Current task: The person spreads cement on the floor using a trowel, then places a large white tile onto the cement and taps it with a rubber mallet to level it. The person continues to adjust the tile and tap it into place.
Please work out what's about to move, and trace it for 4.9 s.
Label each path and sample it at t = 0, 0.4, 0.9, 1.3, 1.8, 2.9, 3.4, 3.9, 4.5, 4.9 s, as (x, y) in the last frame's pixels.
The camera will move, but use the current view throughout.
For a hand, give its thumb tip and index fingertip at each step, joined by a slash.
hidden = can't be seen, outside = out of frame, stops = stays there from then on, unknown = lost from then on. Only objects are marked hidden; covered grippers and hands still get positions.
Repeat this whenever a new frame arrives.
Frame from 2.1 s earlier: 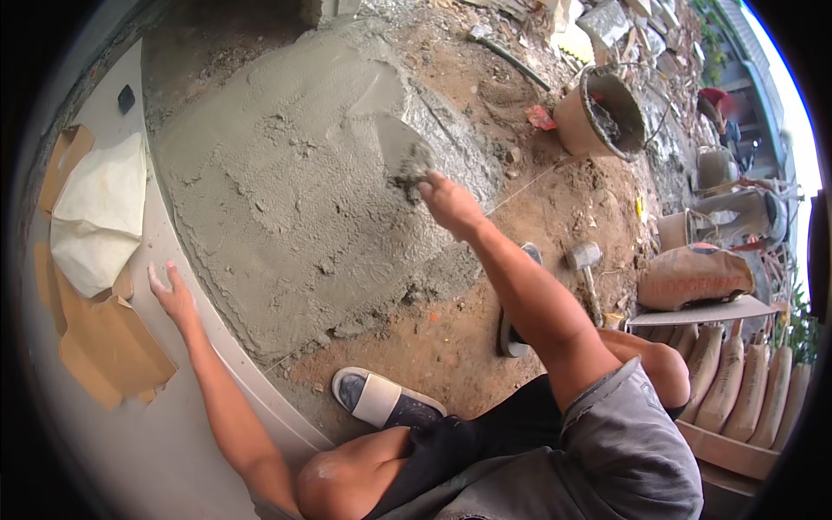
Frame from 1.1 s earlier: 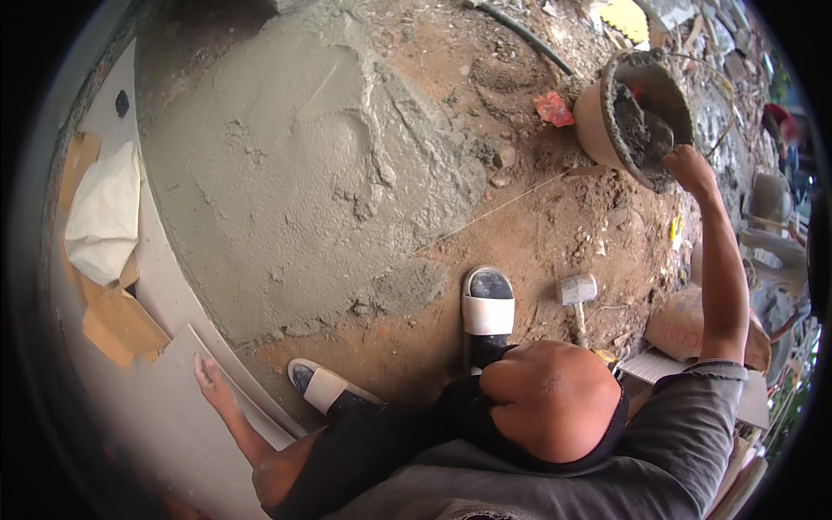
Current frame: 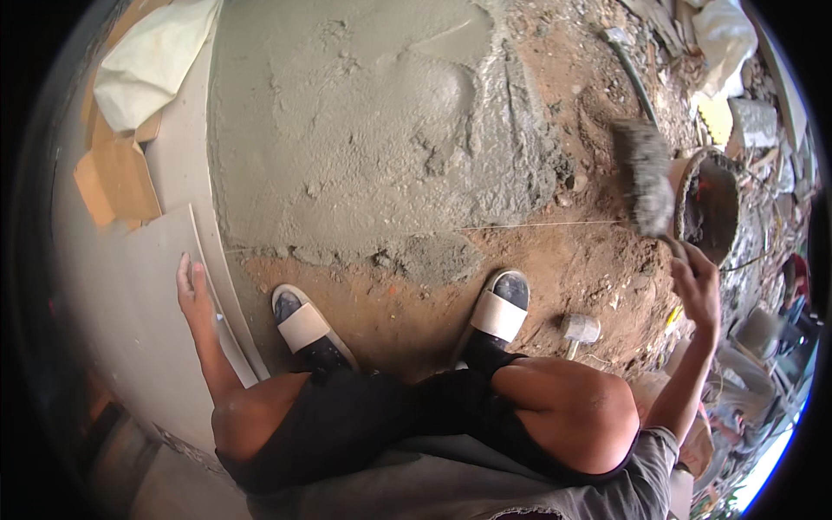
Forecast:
metal mason's trowel: (649, 192) (510, 148) (465, 72) outside outside (526, 193) (506, 198) (515, 191) (294, 221) (282, 229)
left hand: (194, 265)/(184, 256) (186, 280)/(179, 272) (208, 344)/(199, 336) (224, 368)/(214, 361) (242, 376)/(230, 374) (227, 347)/(217, 338) (207, 296)/(201, 285) (193, 242)/(199, 225) (167, 274)/(170, 258) unknown
right hand: (675, 257)/(676, 242) (554, 198)/(563, 186) (525, 87)/(543, 85) outside/(535, 7) outside/(541, 19) (568, 230)/(578, 230) (533, 259)/(533, 248) (499, 245)/(510, 245) (301, 272)/(325, 272) (303, 270)/(315, 259)

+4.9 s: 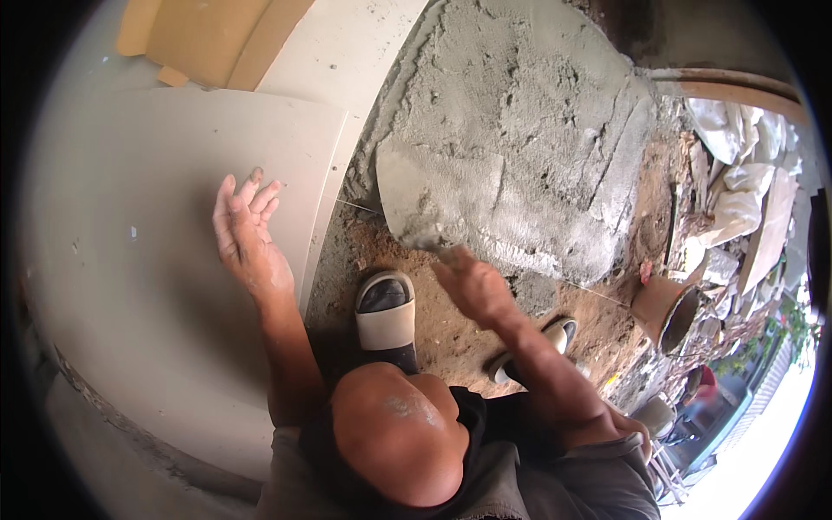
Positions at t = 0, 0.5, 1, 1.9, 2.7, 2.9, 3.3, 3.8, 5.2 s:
metal mason's trowel: (416, 211) (418, 188) (412, 190) (450, 124) (469, 89) (478, 41) (504, 16) (524, 5) (576, 84)
right hand: (436, 269)/(443, 260) (470, 212)/(486, 205) (471, 216)/(495, 227) (513, 156)/(532, 154) (526, 103)/(541, 108) (533, 62)/(548, 64) (550, 36)/(558, 40) (559, 30)/(566, 45) (578, 123)/(575, 122)

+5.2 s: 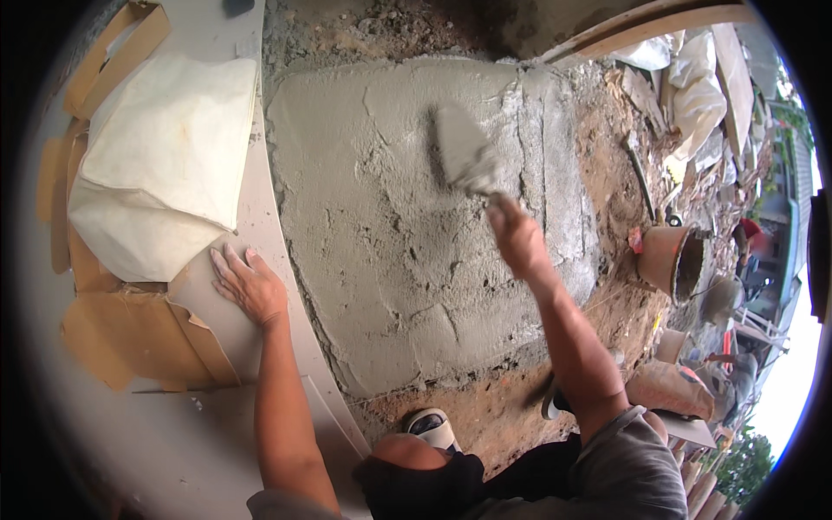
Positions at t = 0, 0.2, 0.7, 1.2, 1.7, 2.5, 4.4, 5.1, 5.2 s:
metal mason's trowel: (467, 156) (402, 220) (511, 245) (662, 288) (673, 270) (686, 279) (420, 210) (508, 255) (493, 270)
left hand: (250, 253)/(223, 246) (248, 252)/(221, 245) (238, 246)/(211, 241) (194, 256)/(163, 246) (259, 393)/(222, 385) (283, 396)/(257, 381) (354, 511)/(336, 513) (342, 508)/(324, 507) (340, 504)/(321, 504)
right hand: (490, 210)/(489, 196) (441, 276)/(442, 243) (533, 298)/(532, 275) (665, 334)/(665, 334) (680, 286)/(676, 286) (688, 302)/(679, 302) (469, 231)/(465, 215) (548, 264)/(538, 269) (544, 279)/(542, 266)

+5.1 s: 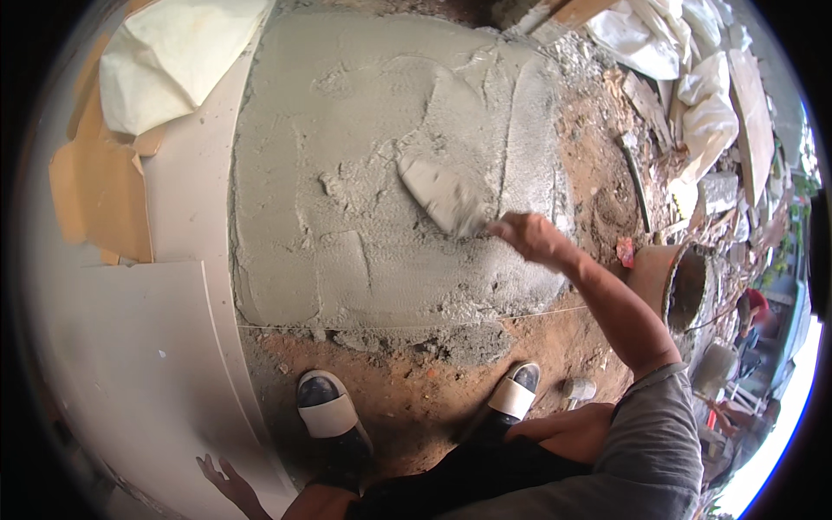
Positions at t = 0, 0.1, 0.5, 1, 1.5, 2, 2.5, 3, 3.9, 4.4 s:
metal mason's trowel: (450, 200) (443, 236) (501, 132) (471, 242) (476, 240) (481, 238) (554, 277) (442, 291) (554, 273) (532, 267)
left hand: (217, 460)/(203, 455) (217, 456)/(201, 450) (217, 453)/(201, 447) (174, 343)/(160, 324) (233, 241)/(226, 221) (218, 275)/(217, 252) (217, 276)/(217, 256) (232, 257)/(231, 235) (213, 277)/(212, 257) (191, 283)/(187, 260)
right hand: (501, 227)/(481, 219) (500, 257)/(503, 246) (535, 166)/(548, 174) (486, 294)/(500, 272) (567, 316)/(572, 323) (487, 295)/(496, 300) (540, 319)/(545, 330) (447, 346)/(457, 347) (544, 314)/(545, 326) (534, 308)/(525, 321)

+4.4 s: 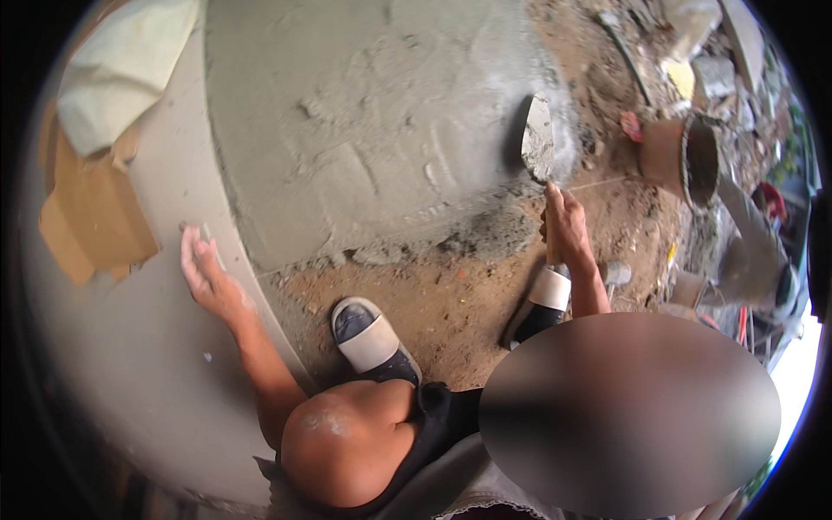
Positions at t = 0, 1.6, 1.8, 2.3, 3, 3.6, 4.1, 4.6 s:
metal mason's trowel: (538, 146) (273, 215) (310, 266) (303, 258) (298, 241) outside (243, 41) (308, 270)
left hand: (196, 248)/(189, 231) (168, 348)/(164, 336) (166, 347)/(162, 336) (165, 344)/(162, 333) (163, 337)/(160, 325) (198, 119)/(177, 118) (196, 121)/(178, 117) (175, 126)/(172, 122)
right hand: (550, 186)/(544, 202) (318, 220)/(329, 213) (358, 277)/(365, 268) (351, 272)/(371, 266) (351, 240)/(368, 224) outside (283, 58)/(289, 55) (377, 301)/(349, 272)

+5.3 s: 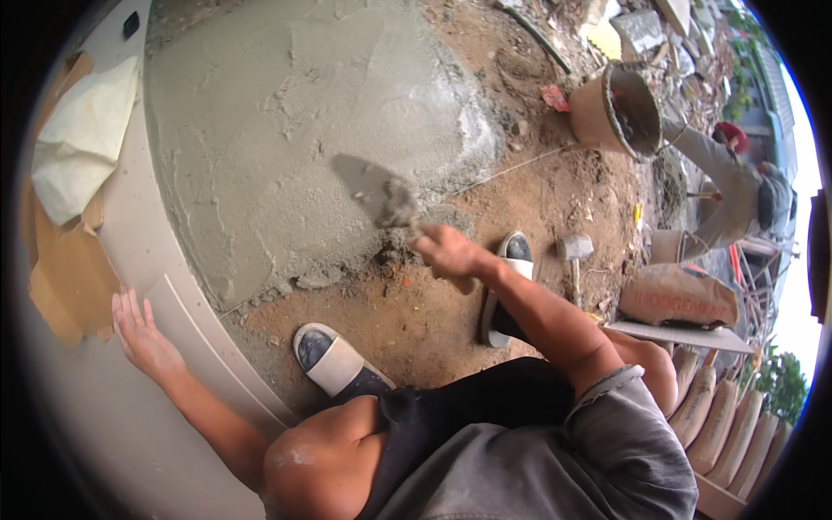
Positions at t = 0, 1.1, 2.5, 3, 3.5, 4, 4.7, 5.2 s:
metal mason's trowel: (382, 195) (574, 179) hidden hidden (641, 143) stops
large white square tile: (156, 416) (156, 416) (156, 416) (171, 426) (168, 390) (137, 234) (282, 116) (255, 113)
left hand: (113, 311)/(115, 292) (168, 367)/(160, 358) (316, 492)/(322, 495) (305, 481)/(319, 469) (317, 492)/(326, 491) (210, 470)/(215, 442) (181, 257)/(212, 282) (157, 242)/(184, 262)
right hand: (412, 242)/(420, 234) (574, 231)/(583, 236) (405, 76)/(397, 57) (141, 308)/(156, 286) (139, 302)/(177, 280) (381, 111)/(400, 144) (532, 135)/(526, 165) (502, 113)/(492, 144)

